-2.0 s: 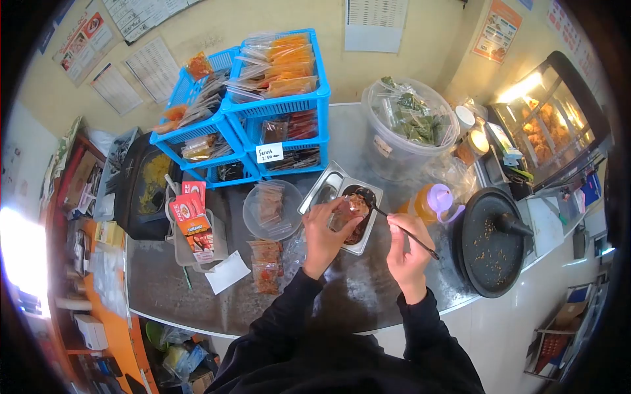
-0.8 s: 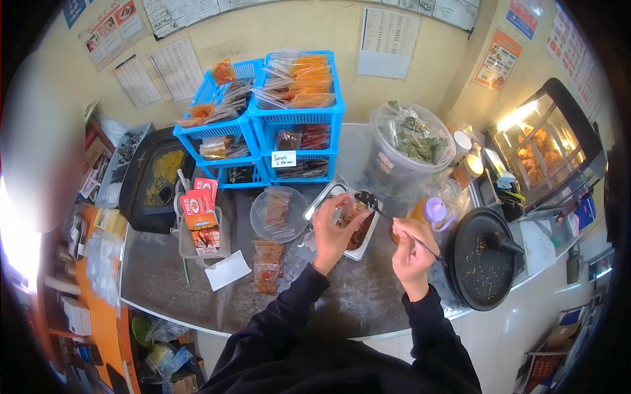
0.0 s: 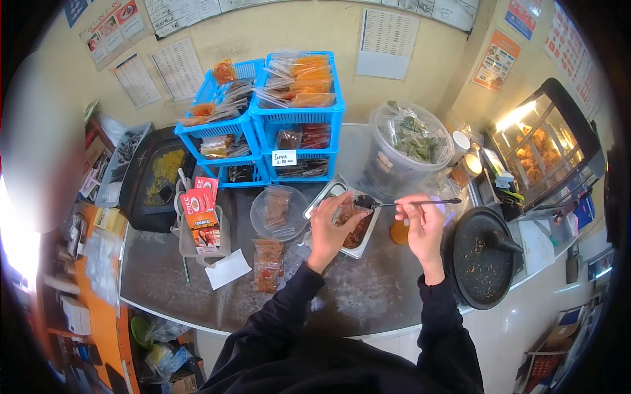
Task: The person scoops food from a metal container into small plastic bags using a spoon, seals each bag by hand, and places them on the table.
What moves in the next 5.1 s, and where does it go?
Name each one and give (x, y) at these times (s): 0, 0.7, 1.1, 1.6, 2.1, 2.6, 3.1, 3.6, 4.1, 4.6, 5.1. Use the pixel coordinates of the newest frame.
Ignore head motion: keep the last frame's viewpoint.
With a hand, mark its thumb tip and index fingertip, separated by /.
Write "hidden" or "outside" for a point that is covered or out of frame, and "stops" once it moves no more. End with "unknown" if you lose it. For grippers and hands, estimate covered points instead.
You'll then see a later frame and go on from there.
black long-handled spoon: (402, 203) (401, 206) (347, 247) stops
small clear zip bag: (345, 212) (336, 210) (337, 214) (340, 218) (335, 224) (319, 229) (287, 275) (275, 305) (261, 289) stops
left hand: (362, 215)/(349, 193) (347, 214)/(333, 194) (343, 211)/(331, 195) (338, 207)/(340, 204) (326, 208)/(327, 207) (309, 219)/(311, 214) (276, 271)/(278, 269) (261, 303)/(265, 300) (285, 276)/(286, 265) (327, 254)/(323, 238) (312, 270)/(311, 258)
right hand: (407, 202)/(400, 201) (404, 213)/(403, 208) (359, 234)/(359, 222) (339, 229)/(340, 223) (328, 237)/(336, 222) (325, 221)/(323, 218) (286, 271)/(286, 270) (275, 301)/(274, 299) (313, 253)/(312, 246) (284, 230)/(285, 223) (289, 219)/(291, 218)

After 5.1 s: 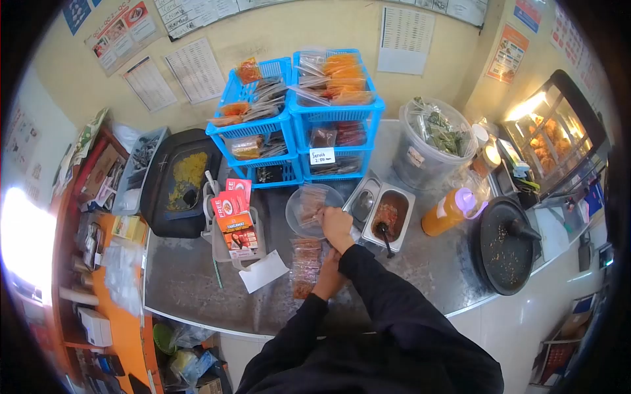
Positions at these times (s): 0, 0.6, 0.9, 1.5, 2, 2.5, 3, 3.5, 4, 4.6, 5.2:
black long-handled spoon: (385, 238) (385, 238) (385, 238) (385, 238) (385, 238) (385, 238) (385, 238) (387, 234) (393, 234) (396, 225) (408, 227)
small clear zip bag: (317, 216) (317, 229) (315, 241) (353, 276) (370, 289) (367, 276) (382, 291) (358, 267) (368, 250) (371, 254) (372, 256)
left hand: (352, 267)/(350, 254) (318, 248)/(316, 240) (320, 258)/(322, 250) (352, 284)/(354, 282) (369, 289)/(365, 288) (371, 287)/(360, 279) (378, 299)/(387, 275) (368, 273)/(356, 256) (375, 256)/(366, 239) (378, 262)/(368, 243) (380, 264)/(370, 245)
right hand: (325, 216)/(326, 216) (323, 239)/(324, 235) (331, 256)/(330, 250) (362, 292)/(363, 280) (372, 293)/(372, 286) (380, 277)/(381, 272) (383, 294)/(383, 286) (395, 250)/(389, 236) (403, 243)/(396, 232) (396, 227)/(395, 221) (405, 223)/(402, 223)

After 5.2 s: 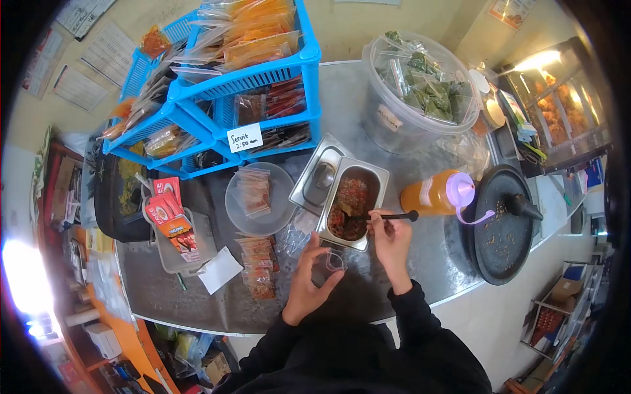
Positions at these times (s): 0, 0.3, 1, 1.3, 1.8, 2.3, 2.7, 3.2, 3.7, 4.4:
black long-handled spoon: (380, 217) (391, 216) (366, 212) (363, 221) (382, 220) (400, 224) (389, 226) (360, 224) (364, 228) (412, 227)
small clear zip bag: (329, 263) (325, 262) (320, 257) (326, 261) (326, 262) (310, 251) (308, 243) (322, 259) (327, 264) (319, 236)
left hand: (339, 273)/(326, 249) (335, 272)/(320, 248) (330, 265)/(316, 241) (335, 270)/(323, 245) (335, 270)/(323, 246) (325, 253)/(308, 228) (325, 246)/(308, 225) (333, 268)/(321, 245) (340, 273)/(326, 248) (332, 244)/(318, 218)
right hand: (374, 214)/(371, 214) (393, 212)/(387, 212) (372, 217)/(366, 211) (361, 224)/(358, 222) (384, 216)/(380, 217) (406, 222)/(400, 219) (390, 230)/(389, 223) (366, 229)/(360, 225) (358, 228)/(357, 225) (423, 224)/(415, 222)

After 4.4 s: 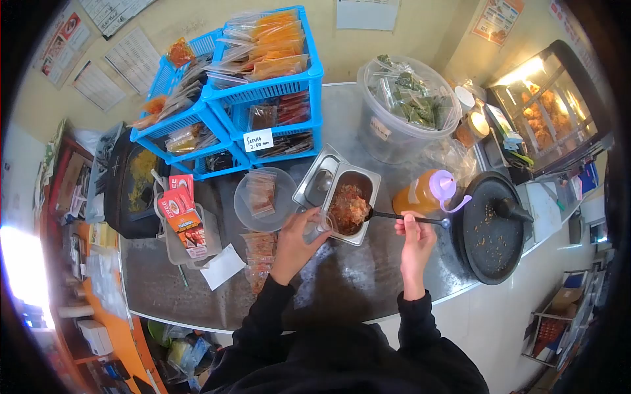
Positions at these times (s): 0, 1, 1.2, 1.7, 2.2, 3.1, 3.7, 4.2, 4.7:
black long-handled spoon: (400, 217) (384, 224) (393, 222) (399, 218) (412, 211) (395, 223) (396, 224) (406, 210) (403, 210)
small clear zip bag: (318, 226) (339, 210) (341, 207) (344, 203) (347, 200) (341, 200) (339, 202) (333, 200) (332, 199)
left hand: (330, 234)/(318, 210) (350, 216)/(337, 194) (354, 215)/(339, 191) (357, 209)/(344, 185) (359, 209)/(346, 183) (355, 201)/(337, 182) (357, 202)/(337, 183) (345, 202)/(327, 184) (346, 202)/(325, 185)
right hand: (410, 213)/(403, 213) (386, 225)/(383, 221) (392, 221)/(390, 217) (399, 221)/(397, 216) (411, 209)/(409, 206) (398, 227)/(397, 225) (398, 224)/(398, 222) (413, 210)/(410, 204) (405, 213)/(403, 204)

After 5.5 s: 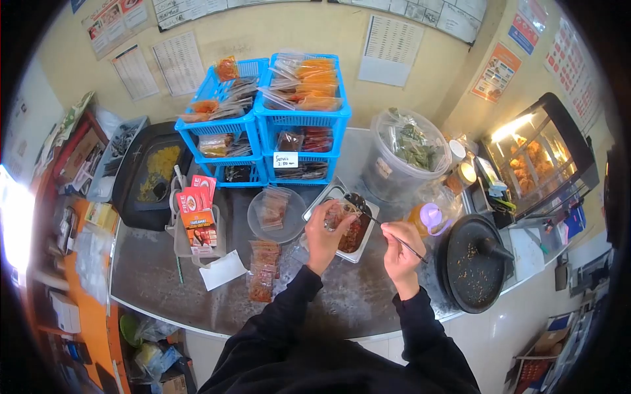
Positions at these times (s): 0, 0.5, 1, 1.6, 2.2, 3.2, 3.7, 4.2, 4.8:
black long-handled spoon: (384, 227) (385, 230) (394, 227) (396, 228) (417, 213) (397, 224) (383, 238) stops
right hand: (384, 230)/(384, 226) (383, 227)/(380, 224) (395, 226)/(394, 225) (397, 227)/(394, 226) (429, 219)/(425, 214) (401, 226)/(398, 221) (382, 240)/(382, 237) (385, 239)/(387, 235) (384, 244)/(385, 241)

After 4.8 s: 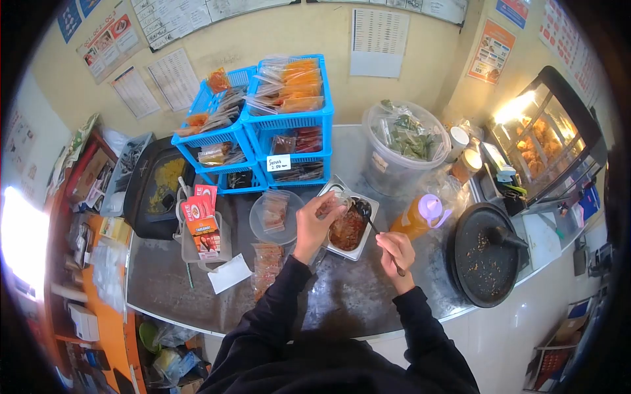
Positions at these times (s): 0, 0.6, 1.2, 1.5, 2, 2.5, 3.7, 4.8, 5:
black long-handled spoon: (378, 234) (373, 236) (393, 218) (395, 215) (368, 228) (382, 220) hidden (335, 245) (335, 245)
small clear zip bag: (332, 206) (333, 206) (337, 208) (337, 210) (332, 213) (323, 215) (306, 227) (279, 301) (277, 304)
left hand: (342, 209)/(333, 192) (343, 208)/(333, 192) (345, 213)/(336, 194) (346, 215)/(335, 196) (345, 214)/(331, 195) (328, 210)/(314, 196) (300, 217)/(302, 214) (273, 301)/(274, 296) (268, 305)/(273, 302)
right hand: (380, 240)/(379, 237) (372, 240)/(371, 235) (401, 218)/(395, 216) (405, 218)/(400, 214) (375, 232)/(374, 229) (382, 225)/(385, 217) (302, 243)/(309, 236) (278, 300)/(279, 297) (280, 303)/(278, 302)

